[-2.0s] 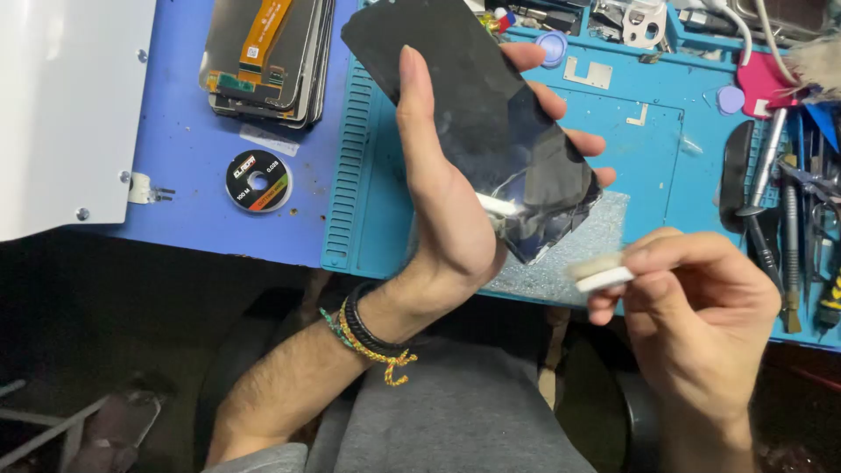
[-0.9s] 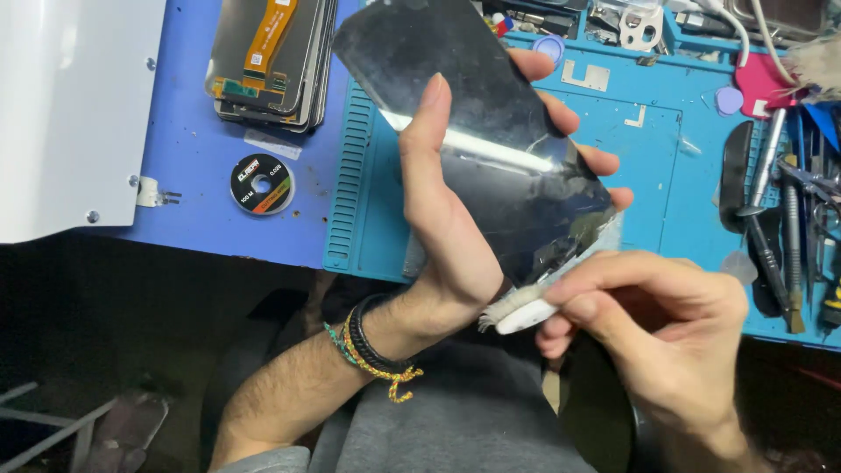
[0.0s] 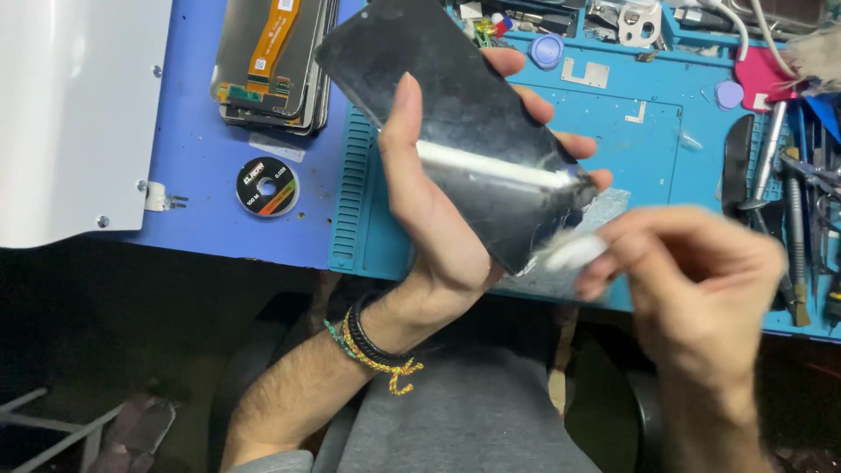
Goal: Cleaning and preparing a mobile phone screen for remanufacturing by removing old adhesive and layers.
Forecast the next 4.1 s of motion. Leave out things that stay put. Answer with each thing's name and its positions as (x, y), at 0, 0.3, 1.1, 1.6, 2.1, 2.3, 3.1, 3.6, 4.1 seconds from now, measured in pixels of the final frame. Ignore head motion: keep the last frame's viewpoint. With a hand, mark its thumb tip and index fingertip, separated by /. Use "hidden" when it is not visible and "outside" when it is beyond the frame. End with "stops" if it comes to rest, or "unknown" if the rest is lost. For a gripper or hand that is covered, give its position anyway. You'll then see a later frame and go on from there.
cracked black phone screen: (457, 129) (469, 130) (469, 130) (475, 130) (470, 132) (468, 133) (463, 135) (475, 148) (475, 144)
small white brush: (573, 251) (545, 282) (561, 268) (515, 309) (607, 231) (610, 228) (614, 223) (571, 275) (630, 258)
left hand: (398, 86)/(512, 74) (408, 76)/(524, 79) (411, 86)/(523, 85) (415, 92)/(527, 88) (412, 90)/(526, 87) (409, 90)/(522, 89) (395, 91)/(514, 87) (409, 91)/(525, 100) (407, 86)/(535, 99)
right hand: (613, 236)/(603, 232) (601, 257)/(591, 253) (611, 247)/(597, 243) (614, 250)/(602, 252) (625, 250)/(610, 253) (625, 252)/(610, 247) (629, 233)/(615, 235) (651, 233)/(635, 239) (677, 235)/(662, 237)

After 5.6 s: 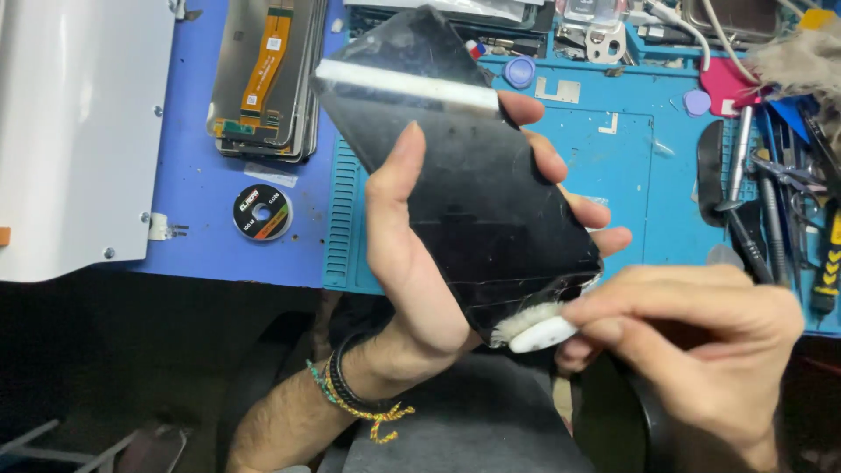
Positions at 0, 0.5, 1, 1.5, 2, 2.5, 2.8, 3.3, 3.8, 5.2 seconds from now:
cracked black phone screen: (460, 173) (457, 176) (465, 181) (468, 185) (472, 183) (478, 191) (494, 185) (491, 207) (499, 215) (511, 229)
small white brush: (540, 330) (633, 257) (571, 321) (588, 319) (618, 271) (610, 293) (553, 349) (540, 359) (629, 261) (641, 316)
left hand: (402, 128)/(526, 123) (396, 121)/(513, 128) (403, 119)/(520, 134) (415, 117)/(535, 146) (409, 106)/(550, 140) (387, 98)/(565, 168) (442, 108)/(583, 187) (455, 119)/(585, 199) (453, 97)/(621, 221) (486, 140)/(621, 223)
right hand: (646, 258)/(629, 262) (656, 262)/(640, 265) (646, 264)/(633, 266) (636, 266)/(623, 269) (641, 270)/(631, 273) (660, 266)/(643, 273) (617, 285)/(609, 294) (603, 295)/(596, 303) (647, 265)/(642, 263) (685, 296)/(676, 299)

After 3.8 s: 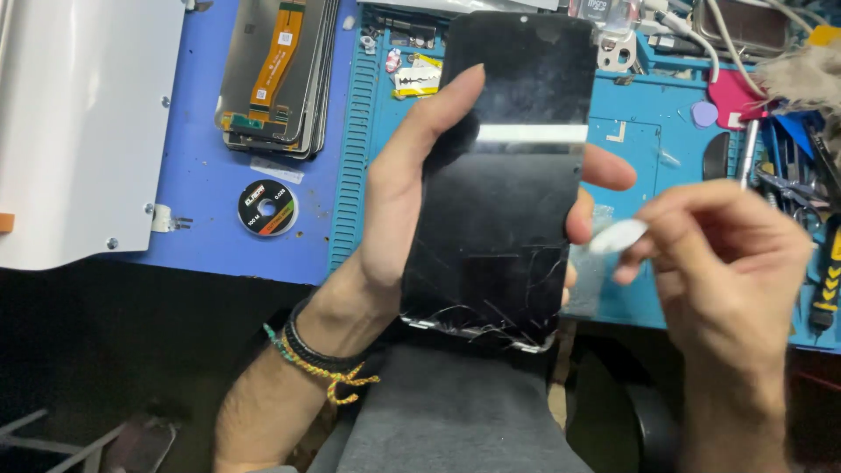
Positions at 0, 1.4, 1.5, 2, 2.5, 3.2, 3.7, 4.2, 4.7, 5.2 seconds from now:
cracked black phone screen: (501, 179) (511, 191) (514, 224) (530, 227) (514, 204) (545, 215) (549, 215) (548, 215) (533, 210) (532, 222)
small white brush: (616, 236) (627, 285) (639, 286) (593, 294) (654, 241) (641, 295) (639, 297) (616, 293) (610, 283) (654, 266)
left hand: (463, 72)/(608, 183) (492, 107)/(608, 188) (518, 150)/(590, 209) (531, 175)/(570, 179) (506, 151)/(548, 144) (535, 164)/(563, 187) (541, 163)/(570, 184) (536, 160)/(569, 185) (525, 158)/(552, 182) (525, 168)/(562, 168)
right hand: (633, 240)/(628, 239) (666, 263)/(659, 269) (676, 268)/(670, 273) (640, 257)/(628, 263) (693, 235)/(678, 245) (680, 250)/(658, 274) (681, 248)/(659, 260) (687, 242)/(667, 261) (670, 236)/(645, 256) (681, 226)/(658, 237)

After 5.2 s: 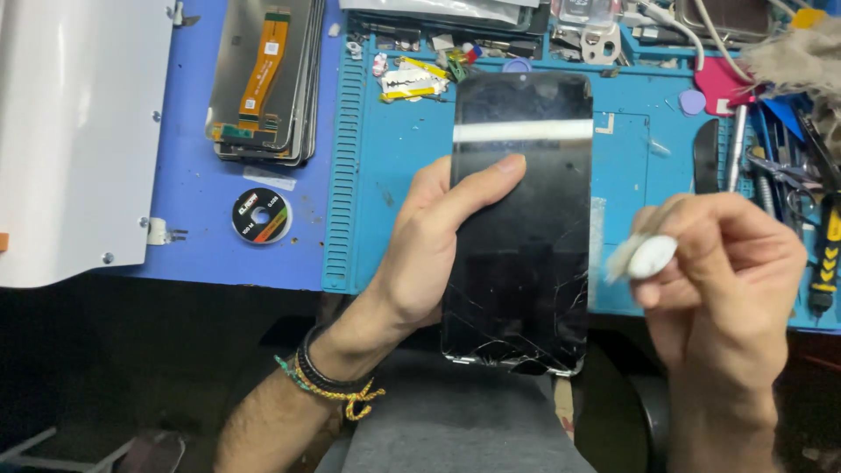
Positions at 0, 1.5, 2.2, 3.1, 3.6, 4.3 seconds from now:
cracked black phone screen: (519, 221) (521, 288) (514, 289) (495, 321) (491, 324) (487, 332)
small white brush: (648, 256) (758, 175) (591, 281) (621, 268) (627, 234) (591, 310)
left hand: (508, 167)/(546, 164) (523, 242)/(557, 254) (541, 221)/(556, 234) (550, 244)/(585, 244) (550, 238)/(587, 241) (550, 258)/(552, 238)
right hand: (672, 214)/(650, 226) (815, 150)/(788, 154) (632, 247)/(625, 246) (648, 219)/(640, 231) (647, 208)/(634, 221) (611, 265)/(605, 273)

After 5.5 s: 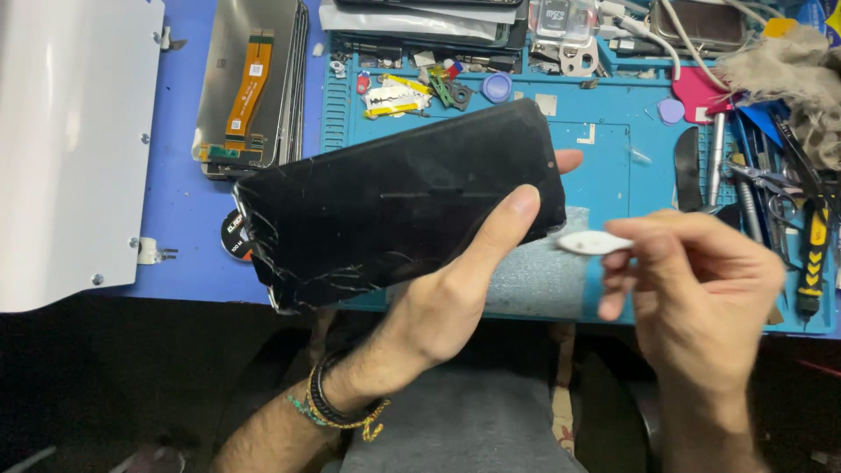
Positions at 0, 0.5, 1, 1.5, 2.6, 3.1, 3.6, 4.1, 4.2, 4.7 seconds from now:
cracked black phone screen: (402, 205) (417, 204) (431, 204) (434, 208) (431, 205) (433, 209) (437, 207) (431, 196) (436, 192) (444, 199)
small white brush: (590, 242) (621, 240) (661, 219) (616, 254) (558, 271) (583, 248) (618, 214) (644, 230) (576, 281) (625, 239)
left hand: (520, 189)/(571, 162) (526, 200)/(568, 248) (534, 208)/(545, 278) (540, 221)/(547, 294) (535, 220)/(534, 297) (538, 218)/(536, 291) (541, 218)/(542, 296) (541, 225)/(533, 299) (547, 226)/(535, 295) (557, 228)/(544, 301)
right hand: (647, 231)/(622, 235) (667, 218)/(650, 223) (712, 199)/(694, 202) (654, 228)/(649, 239) (633, 216)/(627, 220) (630, 215)/(621, 222) (646, 203)/(640, 206) (695, 208)/(686, 211) (649, 226)/(643, 230) (654, 233)/(646, 230)

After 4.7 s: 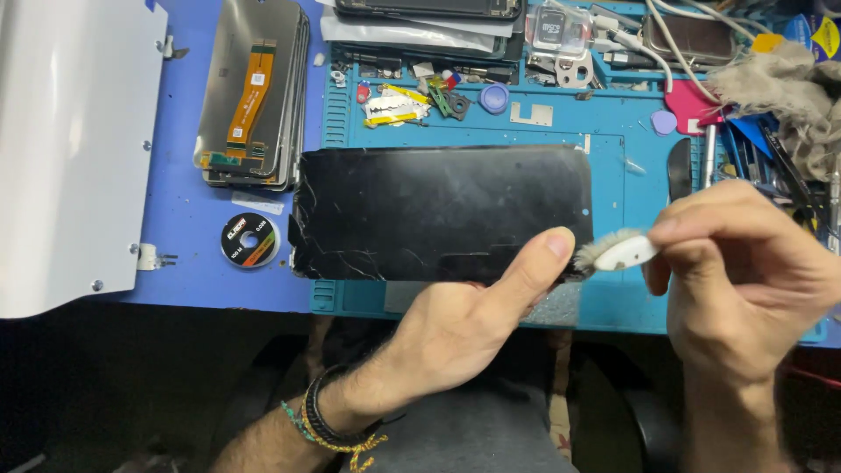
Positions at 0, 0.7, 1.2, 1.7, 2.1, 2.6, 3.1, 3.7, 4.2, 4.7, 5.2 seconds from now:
cracked black phone screen: (443, 213) (431, 205) (436, 211) (453, 230) (467, 229) (492, 168) (472, 176) (496, 186) (484, 179) (494, 185) (497, 183)
small white brush: (623, 251) (616, 256) (587, 270) (641, 205) (636, 257) (566, 301) (674, 252) (629, 291) (625, 259) (592, 307) (624, 264)
left hand: (555, 241)/(544, 313) (537, 231)/(530, 306) (545, 242)/(540, 306) (573, 279)/(557, 327) (576, 311)/(588, 285) (530, 195)/(545, 199) (545, 229)/(565, 226) (560, 245)/(570, 221) (554, 241)/(555, 246) (560, 246)/(558, 236) (563, 251)/(563, 251)
right hand: (651, 245)/(642, 242) (678, 250)/(672, 244) (645, 241)/(639, 235) (672, 210)/(660, 210) (661, 226)/(639, 236) (601, 264)/(599, 271) (724, 239)/(706, 245) (677, 245)/(656, 257) (664, 230)/(647, 241) (654, 236)/(637, 245) (659, 237)/(643, 248)

